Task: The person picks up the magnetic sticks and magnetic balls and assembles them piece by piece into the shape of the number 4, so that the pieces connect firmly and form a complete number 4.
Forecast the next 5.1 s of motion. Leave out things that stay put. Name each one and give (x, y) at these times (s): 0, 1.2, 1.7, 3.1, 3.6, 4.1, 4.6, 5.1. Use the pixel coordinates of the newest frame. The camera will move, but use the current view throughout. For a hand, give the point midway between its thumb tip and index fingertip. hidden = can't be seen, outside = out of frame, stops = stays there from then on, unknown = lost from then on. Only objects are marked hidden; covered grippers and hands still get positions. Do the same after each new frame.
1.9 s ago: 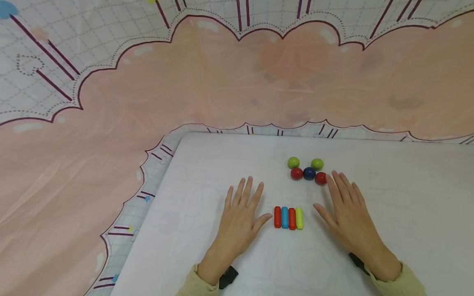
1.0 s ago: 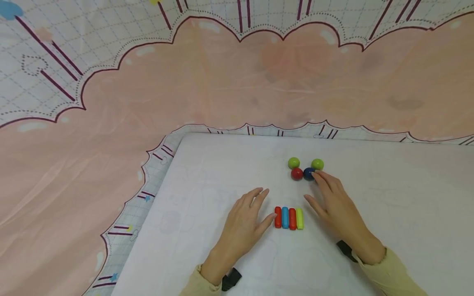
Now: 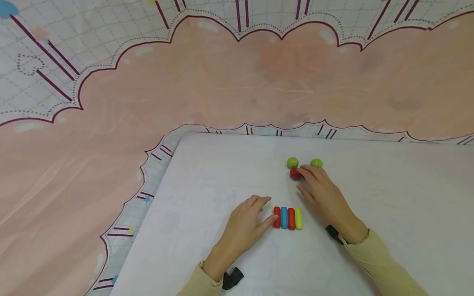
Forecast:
red magnetic stick: (277, 217) (277, 217) (278, 216) (271, 215) (271, 216) (269, 210) (271, 204) (271, 201)
red magnetic ball: (295, 174) (295, 174) (295, 174) (293, 175) (292, 176) (294, 178) (297, 181) (300, 187)
left hand: (269, 208) (270, 217) (272, 217) (262, 217) (262, 219) (261, 213) (262, 206) (263, 203)
right hand: (293, 180) (289, 177) (289, 177) (285, 177) (284, 178) (286, 181) (290, 185) (293, 191)

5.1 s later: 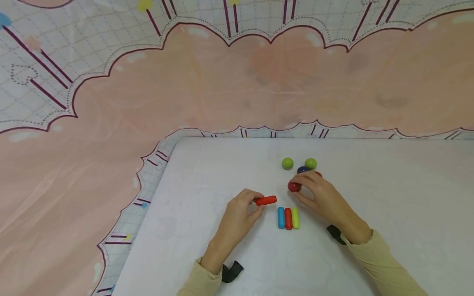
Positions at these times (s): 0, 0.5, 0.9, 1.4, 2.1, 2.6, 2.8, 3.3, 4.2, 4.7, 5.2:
red magnetic stick: (267, 201) (269, 198) (271, 198) (273, 197) (275, 197) (276, 197) (277, 197) (280, 196) (286, 197) (290, 196) (293, 197)
red magnetic ball: (294, 186) (297, 190) (295, 192) (291, 195) (292, 196) (293, 195) (294, 195) (297, 195) (303, 196) (308, 195) (311, 196)
left hand: (259, 203) (261, 200) (264, 200) (266, 199) (267, 199) (268, 199) (269, 198) (267, 191) (270, 176) (275, 168) (276, 164)
right hand: (289, 191) (291, 195) (291, 198) (286, 199) (286, 200) (287, 200) (288, 200) (290, 200) (297, 201) (301, 200) (304, 200)

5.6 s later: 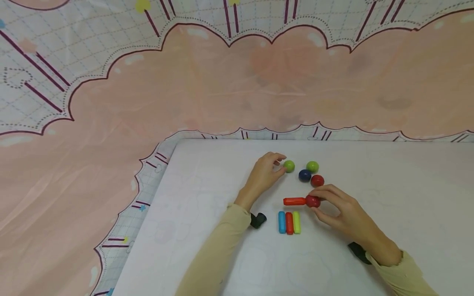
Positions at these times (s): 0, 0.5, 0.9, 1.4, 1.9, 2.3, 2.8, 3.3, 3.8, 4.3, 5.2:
green magnetic ball: (289, 166) (289, 166) (290, 166) (290, 165) (285, 163) (281, 163) (277, 164) (269, 168) (262, 175) (254, 183) (259, 191)
left hand: (282, 164) (285, 163) (287, 164) (288, 165) (283, 163) (279, 163) (274, 164) (267, 169) (260, 176) (252, 184) (256, 192)

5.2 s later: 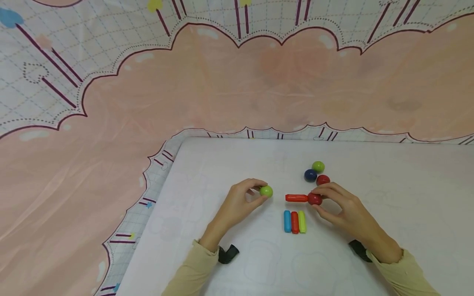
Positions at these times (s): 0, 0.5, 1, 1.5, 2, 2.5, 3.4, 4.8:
red magnetic stick: (296, 198) (294, 198) (292, 197) (290, 198) (289, 198) (288, 198) (283, 194) (280, 194)
red magnetic ball: (315, 199) (312, 198) (310, 198) (309, 199) (307, 199) (306, 199) (300, 194) (296, 194)
right hand: (308, 203) (306, 203) (304, 203) (302, 204) (300, 203) (298, 203) (293, 198) (289, 197)

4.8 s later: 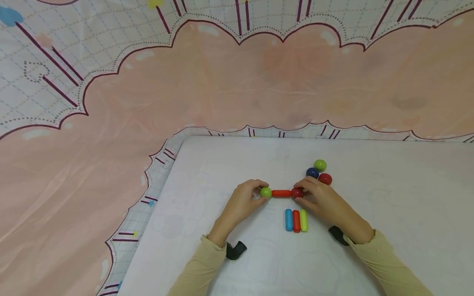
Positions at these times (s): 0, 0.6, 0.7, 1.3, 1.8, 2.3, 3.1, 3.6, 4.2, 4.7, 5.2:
yellow-green magnetic stick: (304, 220) (304, 220) (304, 220) (304, 220) (304, 220) (304, 220) (304, 220) (304, 219) (302, 214) (300, 208) (296, 203)
right hand: (290, 196) (292, 196) (293, 197) (297, 207) (295, 215) (295, 223) (297, 222) (296, 221) (294, 216) (292, 210) (288, 207)

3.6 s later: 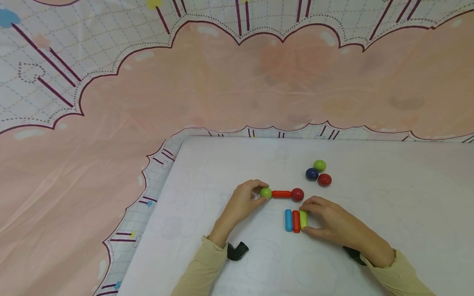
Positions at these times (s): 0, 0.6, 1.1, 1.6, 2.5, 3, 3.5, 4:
yellow-green magnetic stick: (304, 220) (302, 215) (300, 208) (296, 204) (297, 193) (293, 187) (284, 179) (278, 174)
right hand: (296, 222) (294, 217) (292, 210) (288, 207) (290, 193) (286, 184) (278, 175) (272, 170)

